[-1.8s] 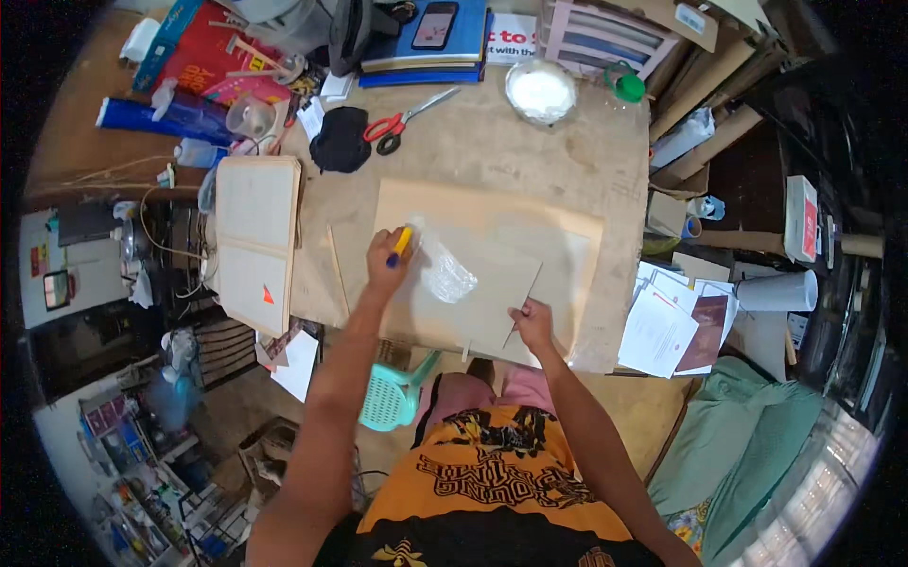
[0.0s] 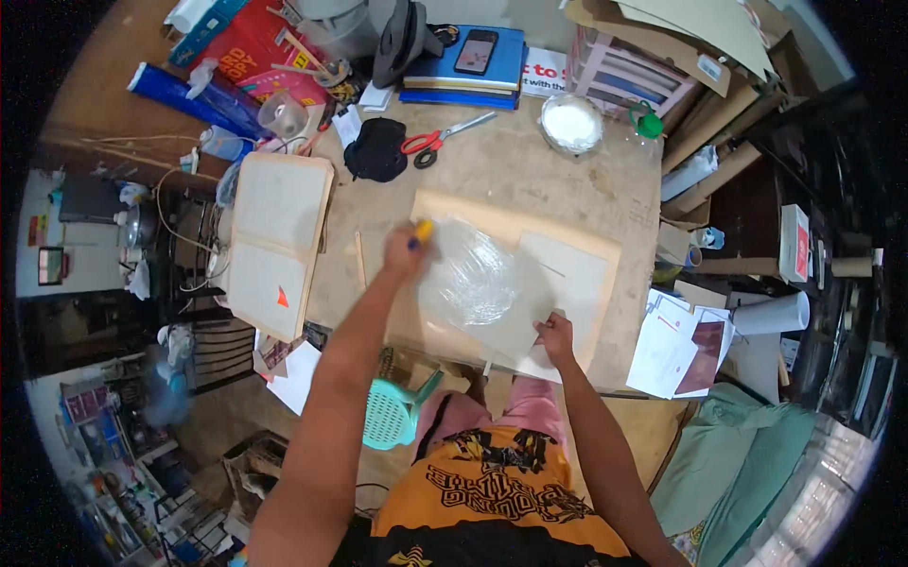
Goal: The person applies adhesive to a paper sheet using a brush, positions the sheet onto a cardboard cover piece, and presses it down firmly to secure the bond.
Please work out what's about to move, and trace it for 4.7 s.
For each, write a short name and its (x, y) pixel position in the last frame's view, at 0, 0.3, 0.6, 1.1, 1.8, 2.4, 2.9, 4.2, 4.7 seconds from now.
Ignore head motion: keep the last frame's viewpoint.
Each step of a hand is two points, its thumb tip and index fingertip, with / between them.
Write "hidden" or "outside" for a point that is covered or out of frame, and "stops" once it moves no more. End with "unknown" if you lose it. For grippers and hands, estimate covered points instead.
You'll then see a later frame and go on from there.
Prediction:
yellow and blue handled brush: (421, 232) (391, 256) (515, 298) (470, 233) (477, 329) (431, 315) (478, 296) (428, 245) (559, 267)
grey cardboard sheet: (485, 291) (510, 261) (564, 265) (511, 296) (502, 310) (500, 310) (512, 305) (504, 301) (490, 299)
left hand: (431, 247)/(436, 239) (409, 252)/(408, 234) (520, 306)/(519, 297) (457, 230)/(461, 224) (475, 321)/(473, 310) (448, 321)/(442, 310) (484, 295)/(483, 290) (443, 251)/(441, 251) (568, 285)/(574, 272)
right hand: (534, 322)/(535, 321) (546, 321)/(549, 315) (555, 314)/(563, 314) (568, 320)/(556, 315) (538, 338)/(535, 332) (538, 341)/(537, 336) (535, 340)/(534, 334) (529, 332)/(534, 330) (524, 329)/(530, 318)

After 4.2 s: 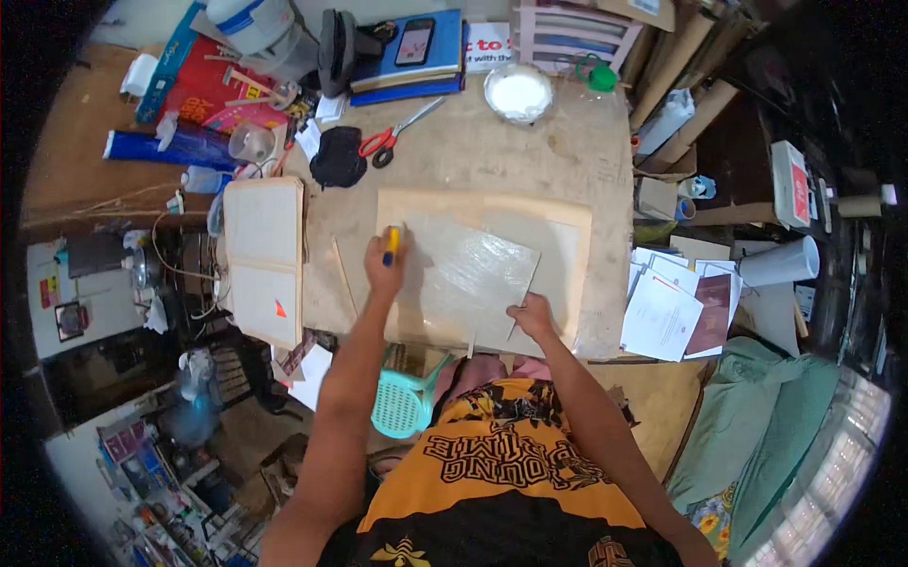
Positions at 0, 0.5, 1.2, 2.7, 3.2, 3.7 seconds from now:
yellow and blue handled brush: (393, 242) (520, 242) (312, 266) (513, 89) (482, 93) (462, 166)
grey cardboard sheet: (475, 283) (460, 283) (455, 274) (413, 153) stops
grey cardboard sheet: (552, 269) (552, 269) (552, 269) (518, 279) (497, 276) (502, 277)
left hand: (408, 245)/(407, 245) (533, 258)/(538, 244) (326, 263)/(320, 253) (522, 97)/(505, 93) (477, 102)/(465, 91) (485, 174)/(481, 165)
right hand: (510, 309)/(515, 306) (504, 307)/(509, 295) (507, 299)/(509, 292) (474, 315)/(483, 312) (501, 307)/(508, 298) (498, 328)/(512, 298)

